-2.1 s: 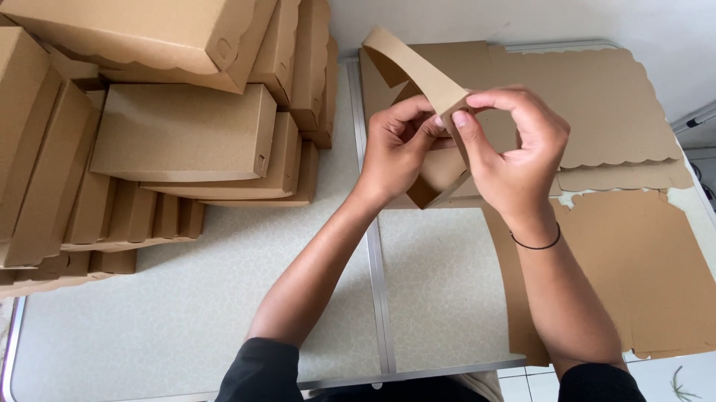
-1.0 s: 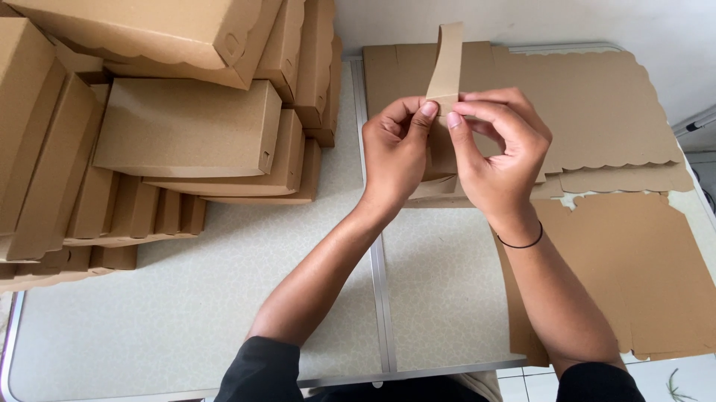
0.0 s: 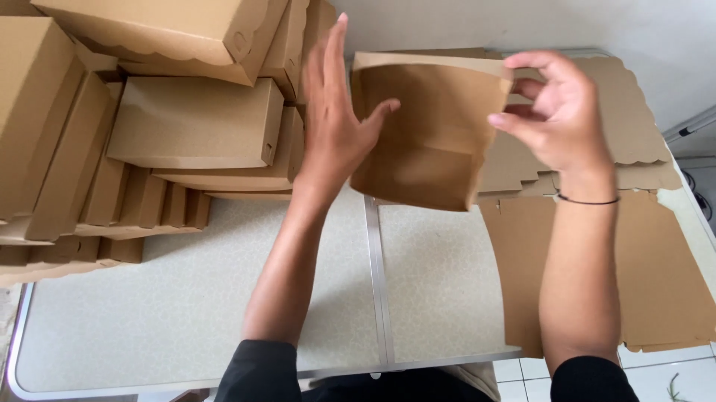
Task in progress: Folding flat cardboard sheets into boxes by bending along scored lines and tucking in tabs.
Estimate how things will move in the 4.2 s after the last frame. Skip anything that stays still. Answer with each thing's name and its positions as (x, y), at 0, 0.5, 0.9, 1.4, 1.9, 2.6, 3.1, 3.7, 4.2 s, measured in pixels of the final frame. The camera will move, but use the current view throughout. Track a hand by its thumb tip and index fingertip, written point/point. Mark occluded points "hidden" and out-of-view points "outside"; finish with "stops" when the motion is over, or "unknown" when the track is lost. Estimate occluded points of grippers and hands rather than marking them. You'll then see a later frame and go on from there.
small kraft cardboard box: (427, 128) (422, 215) (422, 231) (410, 247) (408, 239) (406, 222) (408, 219) (415, 213) (415, 207)
left hand: (394, 100)/(340, 20) (357, 206)/(375, 170) (374, 266)/(383, 226) (368, 277)/(373, 237) (374, 271)/(372, 228) (369, 229)/(364, 186) (365, 220)/(358, 175) (375, 202)/(366, 179) (382, 203)/(363, 183)
right hand: (490, 118)/(508, 66) (490, 201)/(482, 169) (484, 233)/(465, 228) (466, 284)/(457, 262) (451, 285)/(451, 253) (450, 250)/(457, 222) (450, 252)/(453, 212) (458, 247)/(493, 198) (462, 226)/(473, 210)

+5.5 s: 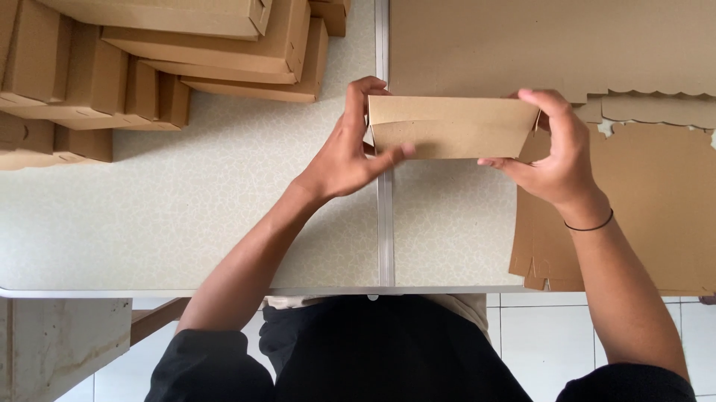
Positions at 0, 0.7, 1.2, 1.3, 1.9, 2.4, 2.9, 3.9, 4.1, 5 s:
small kraft cardboard box: (450, 125) (441, 131) (355, 7) outside outside outside outside stops
left hand: (412, 146)/(385, 94) (398, 156)/(380, 98) (338, 124)/(307, 96) (383, 134)/(374, 106) (377, 134)/(381, 125) (374, 136)/(383, 129) (367, 132)/(380, 127) outside outside (474, 140)/(527, 62)
right hand: (478, 162)/(525, 94) (457, 155)/(484, 101) (411, 121)/(482, 20) (289, 98)/outside (204, 1)/outside (171, 1)/outside (454, 128)/(456, 35) (546, 206)/(547, 143) (488, 182)/(469, 127) (545, 295)/(571, 214)

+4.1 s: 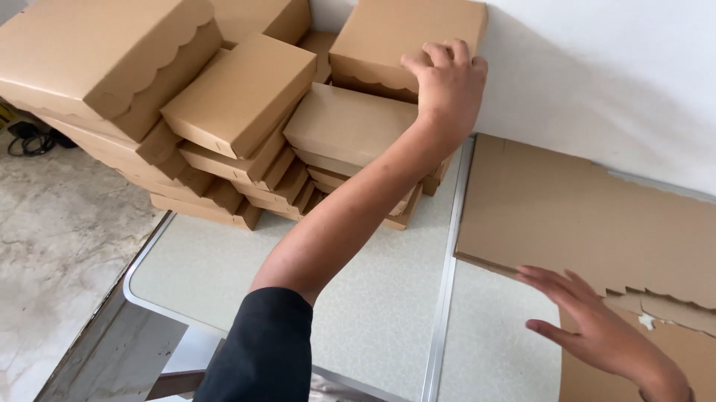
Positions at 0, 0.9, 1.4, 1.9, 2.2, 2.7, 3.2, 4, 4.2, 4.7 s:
scalloped flat cardboard sheet: (587, 221) (587, 221) (587, 221) (587, 221) (587, 221) (587, 221) (620, 214) (615, 215) (617, 209) (618, 208)
left hand: (452, 96)/(463, 64) (519, 287)/(563, 242) (509, 273)/(504, 248) (502, 266)/(499, 243) (495, 253)/(490, 244) (496, 260)/(504, 245) (504, 248)/(510, 228) (486, 246)/(501, 210) (490, 242)/(507, 204) (506, 228)/(510, 178)
right hand: (530, 323)/(516, 276) outside/(616, 396) outside outside outside/(607, 395) (562, 307)/(562, 278) (567, 249)/(565, 251) (568, 256)/(564, 251) (579, 244)/(576, 240) (582, 245)/(584, 240)

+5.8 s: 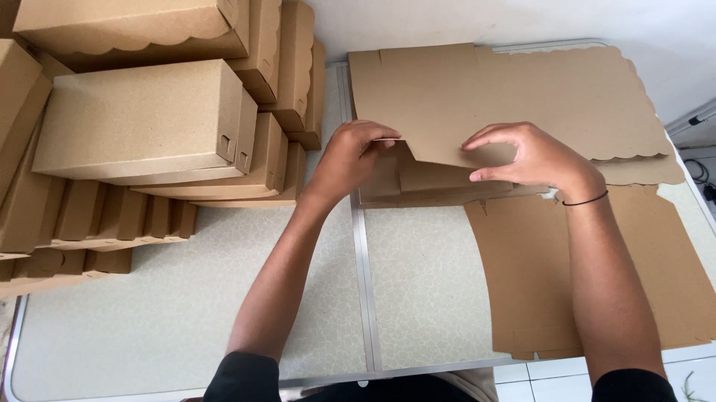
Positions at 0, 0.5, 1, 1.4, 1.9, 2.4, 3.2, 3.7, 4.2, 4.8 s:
scalloped flat cardboard sheet: (503, 100) (500, 92) (520, 186) (471, 230) (474, 232) (484, 208) (486, 193) (482, 187) (475, 192) (459, 213)
left hand: (375, 147)/(401, 139) (387, 127)/(392, 129) (322, 212)/(364, 211) (372, 303)/(387, 274) (376, 266)/(387, 264) (423, 253)/(446, 213) (427, 238)/(443, 207) (435, 264)/(452, 228) (380, 266)/(402, 215) (363, 276)/(353, 259)
right hand: (471, 177)/(464, 155) (501, 136)/(494, 135) (517, 224)/(483, 216) (450, 286)/(438, 278) (450, 276)/(454, 278) (451, 252)/(479, 246) (443, 257)/(448, 203) (446, 258)/(460, 197) (474, 262)/(482, 229) (500, 276)/(495, 240)

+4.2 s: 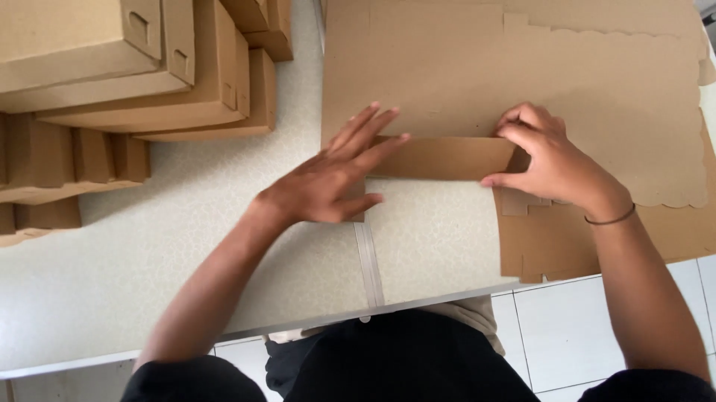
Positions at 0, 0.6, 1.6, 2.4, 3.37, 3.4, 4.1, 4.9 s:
scalloped flat cardboard sheet: (509, 95) (508, 112) (503, 102) (506, 98) (503, 100) (505, 96) (508, 108) (507, 107)
left hand: (381, 199)/(407, 136) (362, 212)/(348, 194) (365, 152)/(348, 115) (369, 186)/(379, 139) (303, 140)/(271, 95) (298, 144)/(266, 100) (468, 213)/(477, 193) (470, 172)/(479, 175)
right hand: (485, 187)/(495, 150) (517, 202)/(516, 160) (371, 216)/(371, 170) (363, 217)/(365, 166) (510, 190)/(504, 182) (512, 184)/(501, 185) (499, 184)/(509, 160) (498, 191)/(503, 190)

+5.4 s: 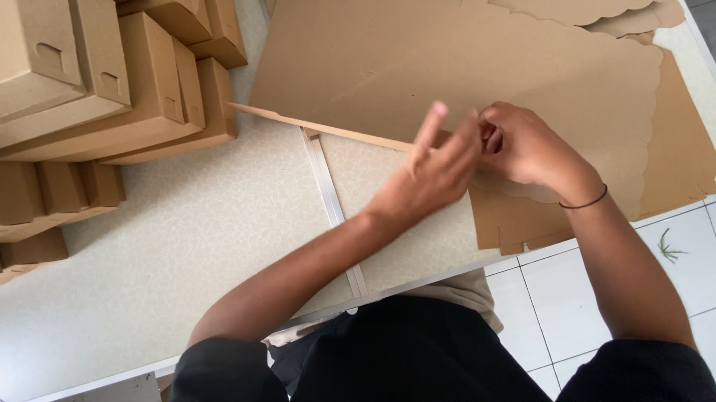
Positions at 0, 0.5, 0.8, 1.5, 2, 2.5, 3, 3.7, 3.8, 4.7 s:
scalloped flat cardboard sheet: (459, 80) (459, 78) (458, 78) (450, 75) (445, 80) (440, 70) (443, 73) (442, 80) stops
left hand: (458, 152)/(473, 140) (452, 192)/(452, 160) (457, 209)/(452, 161) (467, 202)/(440, 156) (505, 196)/(482, 159) (491, 170)/(490, 156) (480, 141)/(484, 161) (505, 151)/(512, 155) (519, 146)/(519, 163) (563, 156)/(540, 142)
right hand: (457, 160)/(475, 141) (460, 164)/(473, 143) (459, 165)/(475, 145) (502, 202)/(509, 150) (496, 200)/(508, 150) (502, 179)/(506, 161) (512, 161)/(521, 155) (574, 170)/(582, 173) (569, 169)/(574, 171) (601, 164)/(605, 171)

